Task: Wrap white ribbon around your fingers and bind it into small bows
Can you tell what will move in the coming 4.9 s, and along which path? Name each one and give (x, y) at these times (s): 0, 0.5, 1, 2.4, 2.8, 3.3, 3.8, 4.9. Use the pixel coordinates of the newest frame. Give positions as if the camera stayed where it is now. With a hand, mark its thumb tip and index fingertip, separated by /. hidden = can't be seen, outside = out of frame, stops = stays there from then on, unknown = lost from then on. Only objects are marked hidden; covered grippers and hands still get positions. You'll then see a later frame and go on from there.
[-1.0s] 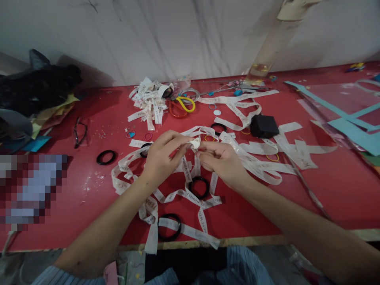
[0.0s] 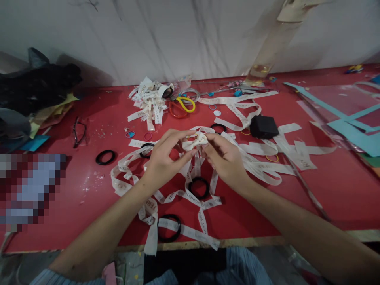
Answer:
small white ribbon bow: (196, 142) (197, 142) (198, 150) (195, 154) (193, 151) (193, 155) (194, 153) (195, 157)
left hand: (195, 151)/(196, 134) (195, 151)/(195, 134) (198, 151)/(192, 146) (195, 143)/(185, 152) (191, 141)/(185, 148) (199, 147)/(190, 151) (193, 142)/(184, 152) (198, 145)/(191, 155)
right hand: (202, 143)/(196, 142) (204, 139)/(199, 141) (200, 143)/(198, 142) (200, 147)/(200, 152) (201, 144)/(201, 150) (200, 148)/(197, 145) (202, 146)/(205, 151) (200, 149)/(203, 153)

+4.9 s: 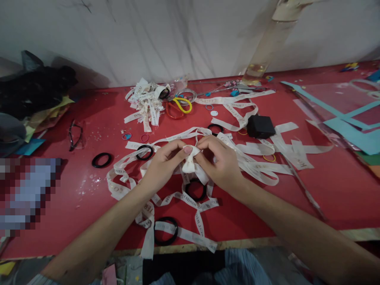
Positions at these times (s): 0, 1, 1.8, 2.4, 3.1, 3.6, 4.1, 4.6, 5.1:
small white ribbon bow: (191, 159) (187, 144) (189, 139) (189, 142) (192, 145) (186, 146) (192, 142) stops
left hand: (194, 147)/(188, 156) (188, 141)/(182, 148) (194, 151)/(184, 139) (197, 159)/(184, 143) (186, 149)/(184, 141) (191, 149)/(182, 147) (190, 151)/(185, 141) (191, 153)/(184, 141) (190, 152)/(187, 145)
right hand: (196, 151)/(199, 154) (190, 154)/(194, 153) (191, 149)/(196, 149) (190, 151)/(194, 155) (197, 143)/(199, 150) (189, 155)/(192, 156) (195, 148)/(197, 155) (194, 148)/(194, 151) (194, 146)/(195, 152)

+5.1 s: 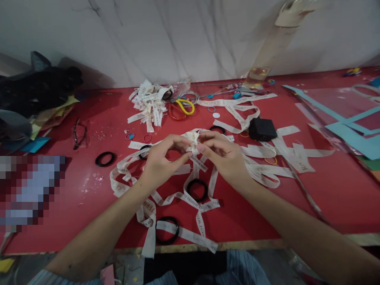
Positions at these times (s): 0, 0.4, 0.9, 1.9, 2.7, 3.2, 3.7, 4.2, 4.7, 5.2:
small white ribbon bow: (193, 142) (191, 143) (192, 141) (199, 150) (196, 156) (196, 160) (195, 163) (191, 160) stops
left hand: (193, 153)/(189, 145) (187, 152)/(188, 141) (196, 154)/(189, 142) (197, 163)/(198, 147) (198, 164)/(195, 148) (198, 159)/(195, 149) (199, 155)/(193, 157) (195, 150)/(189, 153) stops
right hand: (197, 147)/(198, 153) (193, 152)/(192, 151) (194, 149)/(195, 148) (196, 146)/(198, 146) (202, 142)/(204, 152) (198, 149)/(200, 155) (196, 151)/(200, 157) (194, 151)/(202, 157) (196, 151)/(200, 157) (192, 157)/(198, 151)

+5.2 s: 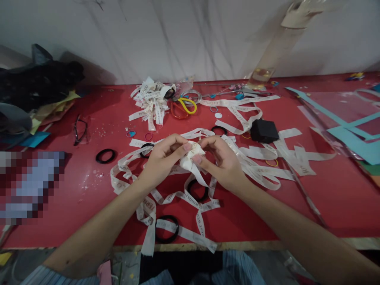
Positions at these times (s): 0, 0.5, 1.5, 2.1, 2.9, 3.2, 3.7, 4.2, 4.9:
small white ribbon bow: (192, 157) (193, 157) (197, 150) (196, 152) (198, 152) (197, 154) (195, 157) (197, 156) (198, 151)
left hand: (196, 148)/(189, 151) (195, 148)/(189, 152) (192, 151)/(194, 143) (193, 149)/(191, 148) (195, 151)/(193, 151) (196, 151)/(193, 150) (195, 150)/(190, 149) (197, 150)/(191, 149) (200, 157)/(193, 143)
right hand: (194, 157)/(200, 150) (191, 159)/(193, 154) (194, 152)/(204, 162) (195, 151)/(198, 163) (194, 152)/(191, 152) (193, 151)/(195, 154) (191, 158)/(193, 159) (192, 153)/(191, 150) (202, 142)/(203, 149)

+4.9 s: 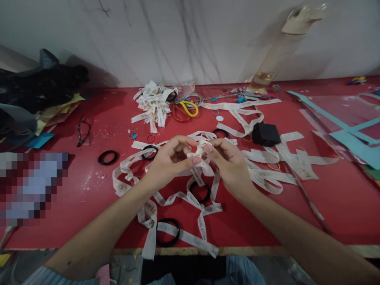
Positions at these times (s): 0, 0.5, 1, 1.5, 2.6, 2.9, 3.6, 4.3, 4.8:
small white ribbon bow: (200, 154) (199, 158) (158, 114) (156, 104) hidden hidden hidden hidden hidden
white printed ribbon strip: (184, 172) (184, 172) (184, 172) (184, 172) (189, 152) (204, 173) (197, 165) (187, 171) (161, 156)
left hand: (202, 160)/(195, 146) (202, 155)/(195, 156) (157, 116)/(151, 122) (145, 102)/(142, 105) (194, 159)/(186, 171) (213, 176)/(216, 191) (189, 158)/(187, 190) (195, 182)/(218, 168) (168, 147)/(187, 132)
right hand: (204, 145)/(205, 152) (203, 146)/(202, 153) (186, 172)/(180, 161) (183, 181)/(178, 175) (199, 160)/(209, 129) (204, 168)/(190, 157) (204, 156)/(193, 152) (194, 168)/(192, 176) (183, 171)/(198, 181)

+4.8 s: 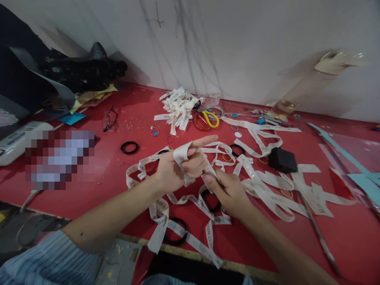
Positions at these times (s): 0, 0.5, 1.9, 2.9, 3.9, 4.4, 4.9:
white printed ribbon strip: (185, 158) (180, 158) (203, 200) (199, 178) (200, 163) (202, 184) (202, 179)
left hand: (199, 151)/(219, 142) (197, 144)/(220, 164) (232, 228)/(245, 243) (221, 187)/(238, 184) (212, 159)/(219, 154) (208, 181)/(198, 186) (225, 196)/(221, 206)
right hand: (202, 177)/(213, 189) (209, 168)/(209, 181) unknown

